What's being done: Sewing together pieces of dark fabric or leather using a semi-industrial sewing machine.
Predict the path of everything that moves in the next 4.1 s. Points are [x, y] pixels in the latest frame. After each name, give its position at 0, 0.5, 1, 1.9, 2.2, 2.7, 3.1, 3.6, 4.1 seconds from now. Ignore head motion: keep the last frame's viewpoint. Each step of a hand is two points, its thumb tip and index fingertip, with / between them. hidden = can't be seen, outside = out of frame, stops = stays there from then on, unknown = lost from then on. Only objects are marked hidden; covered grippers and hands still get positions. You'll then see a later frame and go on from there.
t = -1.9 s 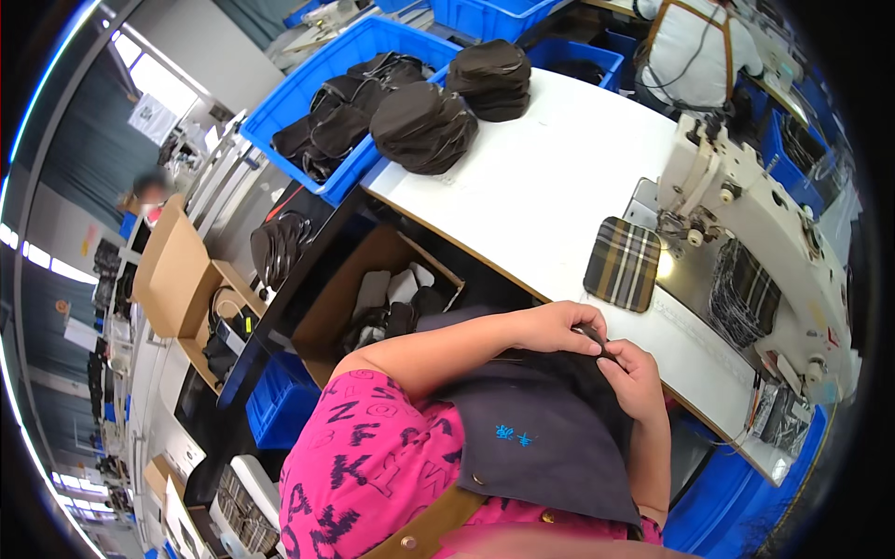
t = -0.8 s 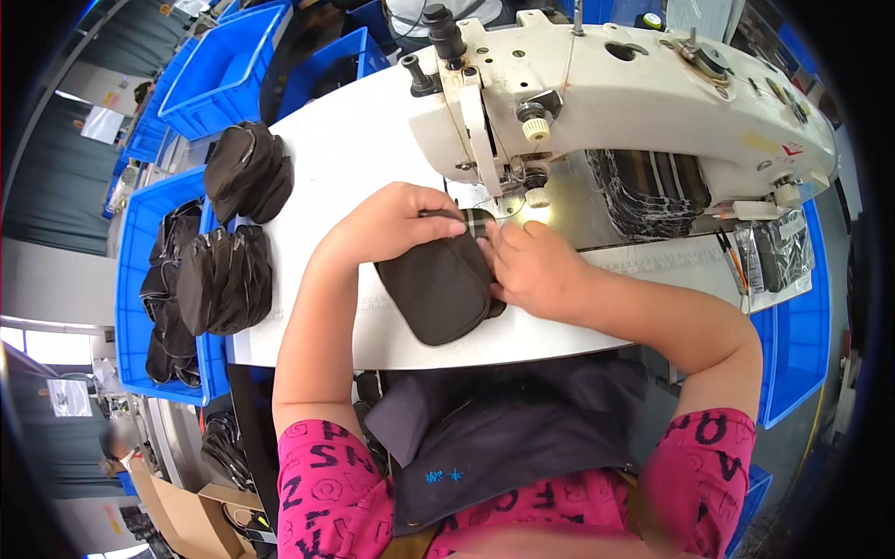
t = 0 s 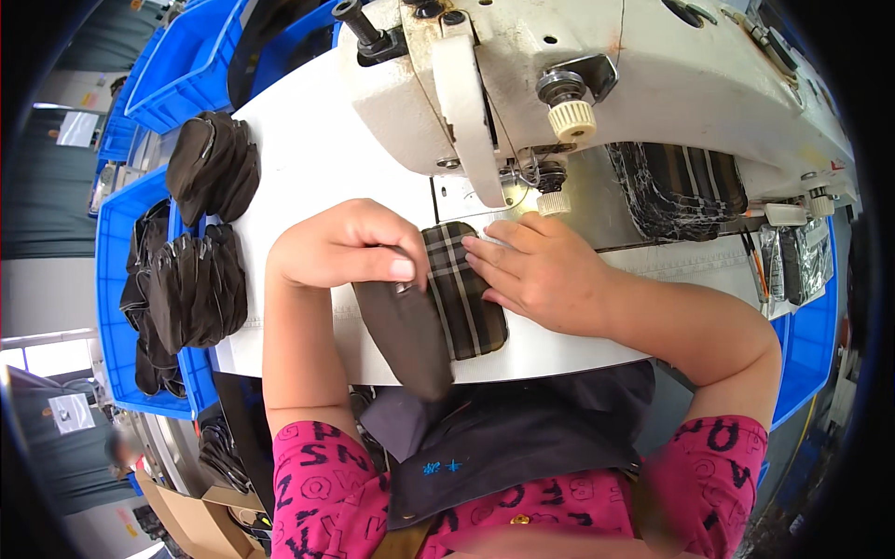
dark zippered pouch piece: [404, 328] [428, 302] [423, 297] [424, 293] stops
plaid fabric panel: [461, 291] [489, 315] [481, 313] [478, 330] [467, 335] [471, 330] [468, 333] hidden hidden
left hand: [410, 276]/[414, 287] [462, 238]/[461, 234] [465, 233]/[469, 232] [454, 224]/[450, 212] [461, 223]/[454, 212] [468, 223]/[468, 215] [460, 224]/[463, 210] stops
right hand: [497, 295]/[480, 258] [510, 286]/[502, 271] [495, 268]/[481, 253] [506, 312]/[490, 291] [495, 315]/[484, 294] [501, 307]/[486, 292] [501, 322]/[492, 302] stops

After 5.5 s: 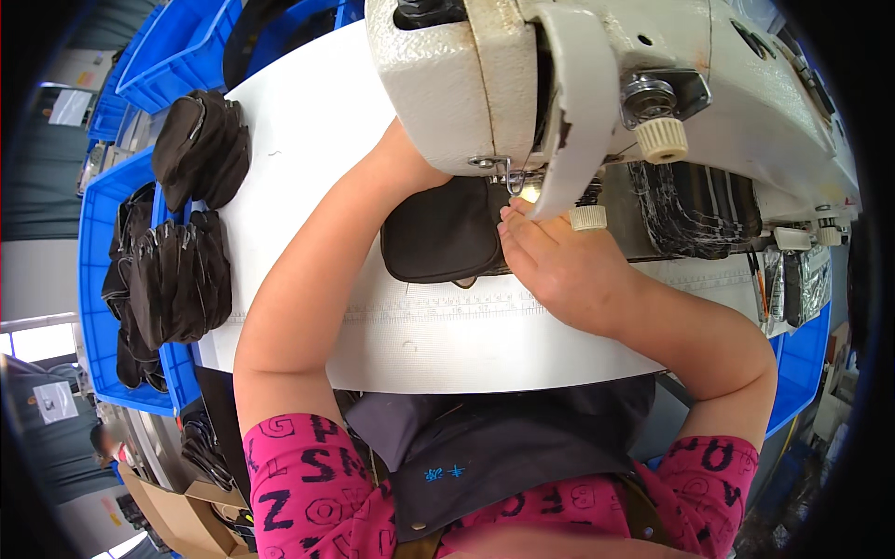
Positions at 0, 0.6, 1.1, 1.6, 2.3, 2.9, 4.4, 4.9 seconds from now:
dark zippered pouch piece: [445, 226] [449, 196] [436, 193] [431, 179] [431, 171] [430, 167] [414, 154] [413, 152]
left hand: [491, 142]/[501, 113] [492, 280]/[485, 219] [482, 261]/[498, 221] [485, 241]/[496, 203] [471, 217]/[494, 193] [473, 218]/[484, 200] [479, 197]/[488, 188] [482, 195]/[487, 186]
right hand: [529, 257]/[510, 226] [518, 250]/[526, 236] [537, 272]/[528, 260] [523, 273]/[519, 246] [509, 274]/[505, 235] [503, 282]/[498, 238] [507, 258]/[496, 216] [505, 259]/[497, 215]

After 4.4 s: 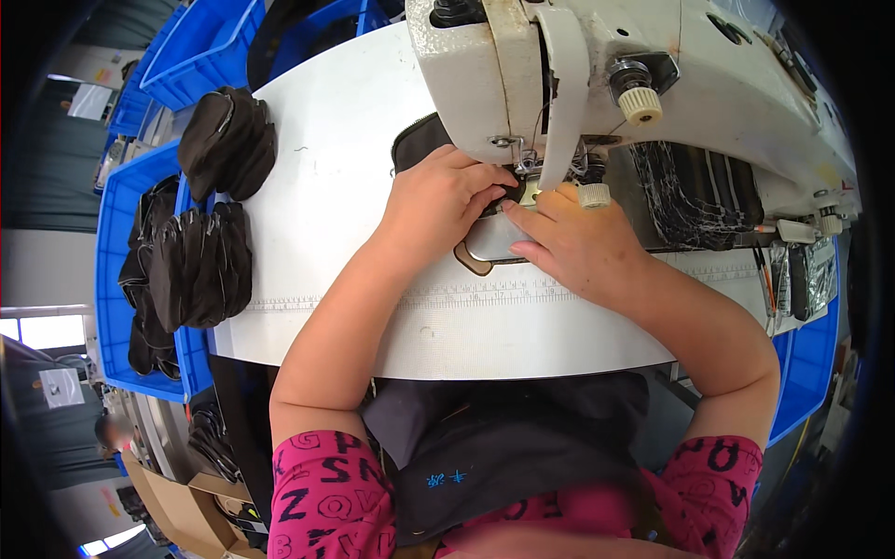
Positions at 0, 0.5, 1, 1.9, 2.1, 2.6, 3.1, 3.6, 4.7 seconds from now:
dark zippered pouch piece: [436, 151] [435, 149] [428, 157] [441, 171] [438, 172] [435, 168] [431, 164] [429, 174] [441, 179]
plaid fabric panel: hidden hidden [446, 120] [440, 128] [442, 130] [440, 132] [439, 135] [437, 138] [430, 155]
left hand: [497, 192]/[505, 184] [499, 190]/[504, 183] [504, 188]/[506, 178] [477, 219]/[488, 194] [485, 232]/[502, 201] [486, 224]/[507, 195] [495, 210]/[510, 186] [500, 211]/[508, 188] [488, 232]/[501, 191]
right hand: [522, 251]/[513, 211] [520, 252]/[513, 210] [522, 243]/[520, 200] [544, 235]/[523, 206] [547, 238]/[530, 214] [546, 239]/[521, 215] [543, 245]/[519, 215] [548, 235]/[531, 214] [513, 268]/[502, 246]

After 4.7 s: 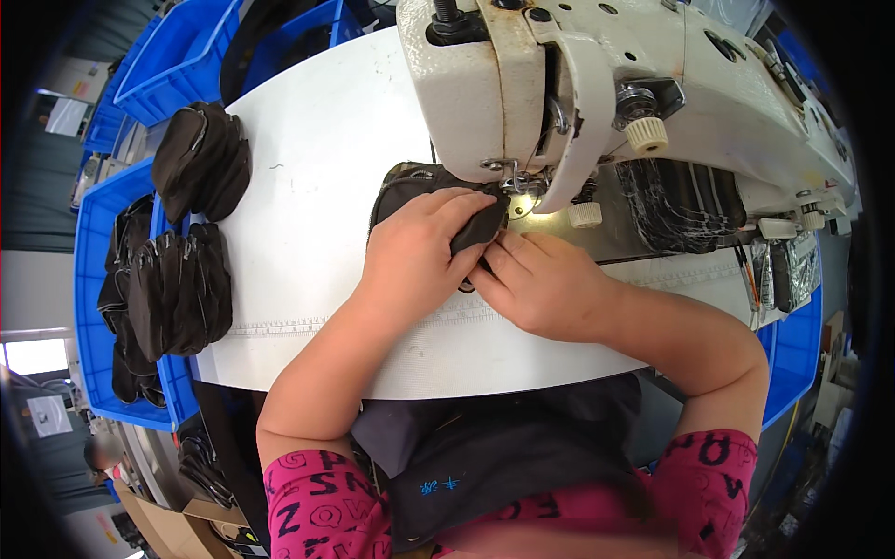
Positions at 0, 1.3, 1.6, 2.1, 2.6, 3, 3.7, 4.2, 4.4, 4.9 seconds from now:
dark zippered pouch piece: [422, 196] [418, 199] [418, 197] [414, 192] [407, 187] [406, 187] [422, 178] stops
left hand: [473, 247]/[485, 205] [466, 248]/[496, 211] [479, 254]/[496, 217] [484, 248]/[499, 215] [482, 248]/[499, 217] [485, 239]/[497, 207] [479, 210]/[466, 199] [478, 204]/[473, 194] [474, 208]/[486, 186] [491, 210]/[490, 193]
right hand: [499, 283]/[487, 261] [518, 284]/[509, 259] [523, 286]/[513, 258] [526, 284]/[511, 251] [525, 290]/[510, 258] [526, 276]/[507, 242] [510, 223]/[522, 215] [519, 207]/[526, 209] [516, 206]/[523, 207] [516, 217]/[518, 208]

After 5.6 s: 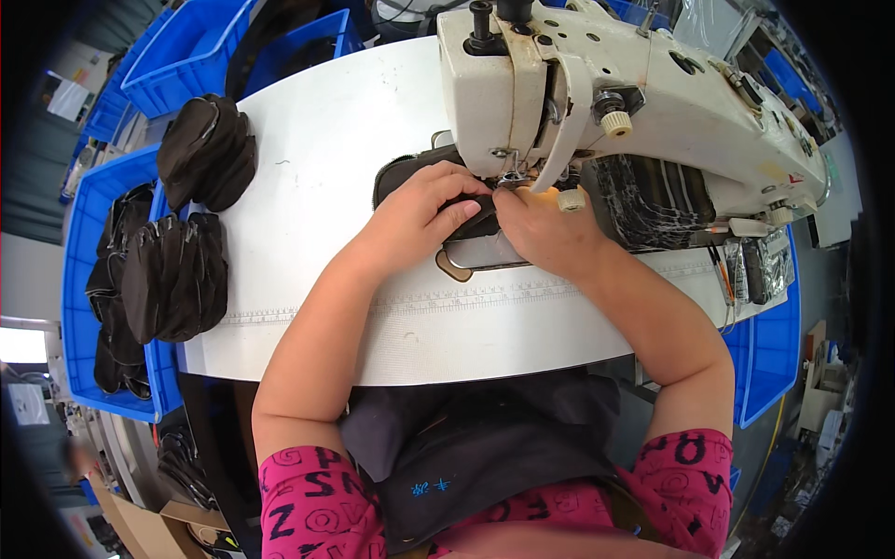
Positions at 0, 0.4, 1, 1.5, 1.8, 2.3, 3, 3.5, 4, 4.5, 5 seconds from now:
dark zippered pouch piece: [424, 179] [423, 180] [424, 182] [415, 184] [408, 178] [410, 176] [406, 176] [407, 180] [411, 177] [420, 176] [436, 204]
left hand: [474, 208]/[479, 195] [469, 213]/[472, 200] [461, 222]/[474, 211] [469, 221]/[482, 209] [469, 212]/[478, 199] [469, 210]/[475, 199] [466, 209]/[470, 197] [467, 205]/[466, 198] [473, 206]/[469, 198] [472, 218]/[470, 193] [458, 258]/[472, 219]
right hand: [508, 208]/[512, 211] [513, 232]/[517, 225] [515, 265]/[490, 236] [515, 266]/[501, 240] [515, 259]/[501, 231] [515, 259]/[485, 227] [509, 255]/[482, 219] [514, 250]/[486, 213] [513, 255]/[492, 224] [510, 248]/[487, 224] [514, 264]/[493, 241]

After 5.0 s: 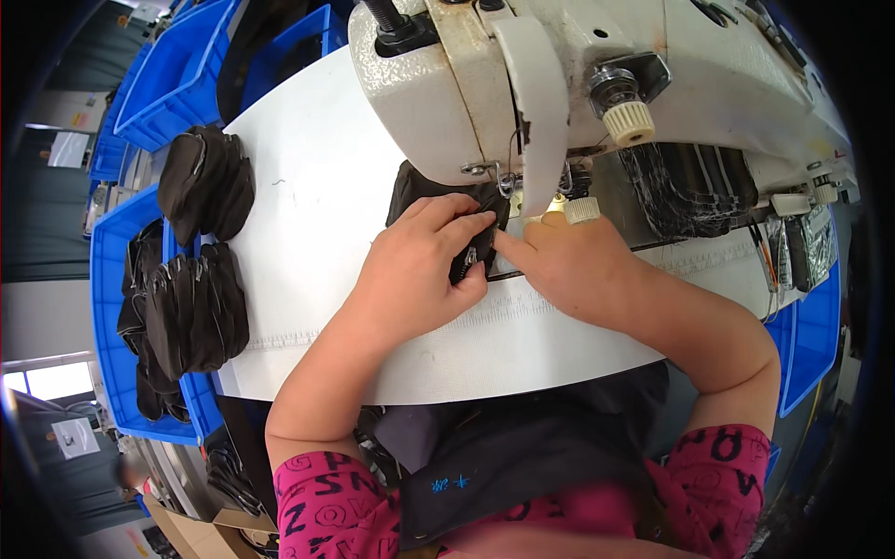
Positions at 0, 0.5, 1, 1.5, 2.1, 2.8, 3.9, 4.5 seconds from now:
dark zippered pouch piece: [441, 207] [435, 206] [448, 213] [443, 211] [445, 221] [441, 226] [448, 218] [444, 206]
left hand: [470, 266]/[481, 220] [469, 255]/[487, 221] [461, 236]/[481, 218] [474, 244]/[487, 223] [485, 228]/[495, 204] [495, 229]/[490, 194] [480, 293]/[505, 233] [488, 266]/[511, 208]
right hand: [535, 262]/[508, 240] [526, 273]/[504, 247] [528, 281]/[498, 243] [523, 283]/[503, 250] [518, 287]/[504, 257] [535, 275]/[519, 256] [534, 294]/[532, 283] [538, 282]/[528, 256]

